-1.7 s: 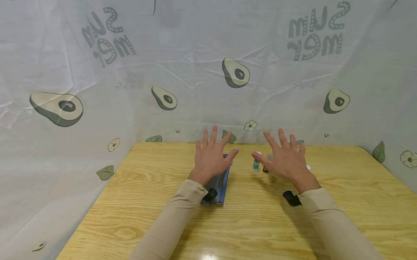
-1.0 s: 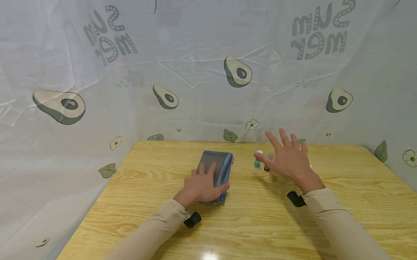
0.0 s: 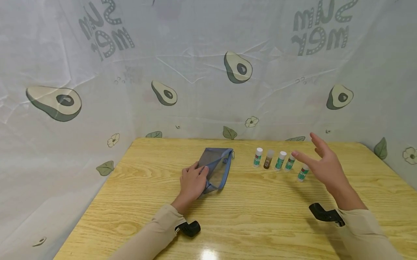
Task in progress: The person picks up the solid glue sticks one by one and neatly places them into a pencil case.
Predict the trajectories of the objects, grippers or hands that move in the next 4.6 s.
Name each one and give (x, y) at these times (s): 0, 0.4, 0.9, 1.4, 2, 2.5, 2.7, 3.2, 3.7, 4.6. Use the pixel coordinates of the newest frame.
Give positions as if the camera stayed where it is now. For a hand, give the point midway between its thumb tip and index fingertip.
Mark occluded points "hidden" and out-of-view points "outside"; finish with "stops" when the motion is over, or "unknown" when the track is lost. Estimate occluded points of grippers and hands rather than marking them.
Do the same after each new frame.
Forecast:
green and white glue stick: (304, 172) (304, 172) (307, 170) (306, 167) (307, 159) (307, 156) (306, 156) (306, 154) (306, 147) (273, 133)
right hand: (306, 140) (309, 155) (307, 171) (306, 169) (307, 158) (309, 152) (310, 152) (312, 149) (310, 143) (277, 127)

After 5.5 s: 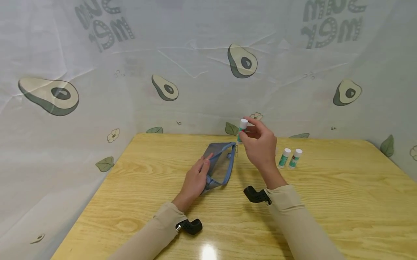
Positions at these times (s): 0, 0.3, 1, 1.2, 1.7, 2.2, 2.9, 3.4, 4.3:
green and white glue stick: (242, 131) (244, 132) (241, 142) (240, 146) (235, 155) (233, 158) (229, 160) (215, 167) (215, 167)
right hand: (247, 124) (250, 124) (248, 136) (247, 141) (242, 151) (241, 154) (236, 154) (236, 153) (242, 141)

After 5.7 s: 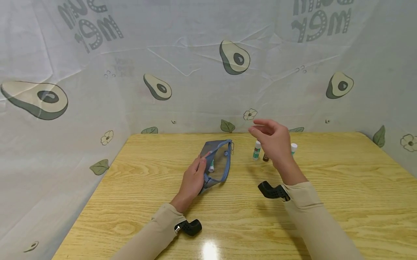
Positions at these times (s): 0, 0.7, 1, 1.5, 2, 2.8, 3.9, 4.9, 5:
green and white glue stick: (293, 150) (293, 150) (293, 150) (293, 150) (293, 150) (291, 152) (294, 136) (293, 132) (292, 132)
right hand: (255, 124) (284, 124) (299, 123) (299, 127) (295, 138) (294, 149) (298, 130) (299, 125) (298, 126)

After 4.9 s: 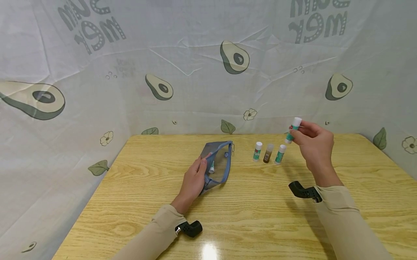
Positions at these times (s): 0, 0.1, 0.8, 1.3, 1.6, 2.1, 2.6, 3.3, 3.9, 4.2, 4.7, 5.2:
green and white glue stick: (293, 130) (292, 130) (286, 132) (276, 134) (270, 134) (255, 134) (239, 137) (236, 140) (232, 151) (230, 154) (229, 158) (228, 160)
right hand: (299, 125) (298, 126) (292, 127) (280, 129) (275, 130) (260, 130) (243, 134) (242, 138) (237, 148) (235, 151) (235, 154) (234, 155)

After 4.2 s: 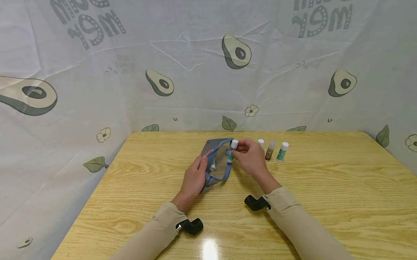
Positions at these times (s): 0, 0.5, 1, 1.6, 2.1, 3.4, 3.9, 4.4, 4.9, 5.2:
green and white glue stick: (232, 151) (230, 155) (229, 157) (228, 157) (227, 158) (220, 164) stops
right hand: (237, 148) (236, 152) (236, 152) (235, 152) (235, 154) (244, 138) (255, 124) (256, 123) (261, 121) (264, 120)

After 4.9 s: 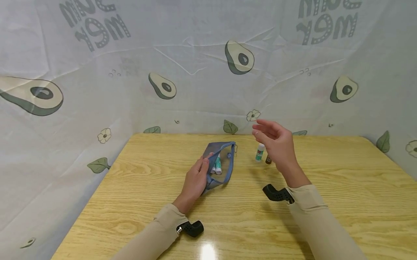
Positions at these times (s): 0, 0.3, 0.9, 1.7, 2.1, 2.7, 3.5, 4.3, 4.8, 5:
green and white glue stick: (282, 156) (282, 156) (282, 156) (282, 156) (282, 156) (282, 156) (282, 155) (287, 148) (287, 142) (287, 141)
right hand: (259, 125) (262, 124) (275, 125) (295, 129) (296, 131) (287, 142) (285, 153) (289, 145) (291, 139) (291, 138)

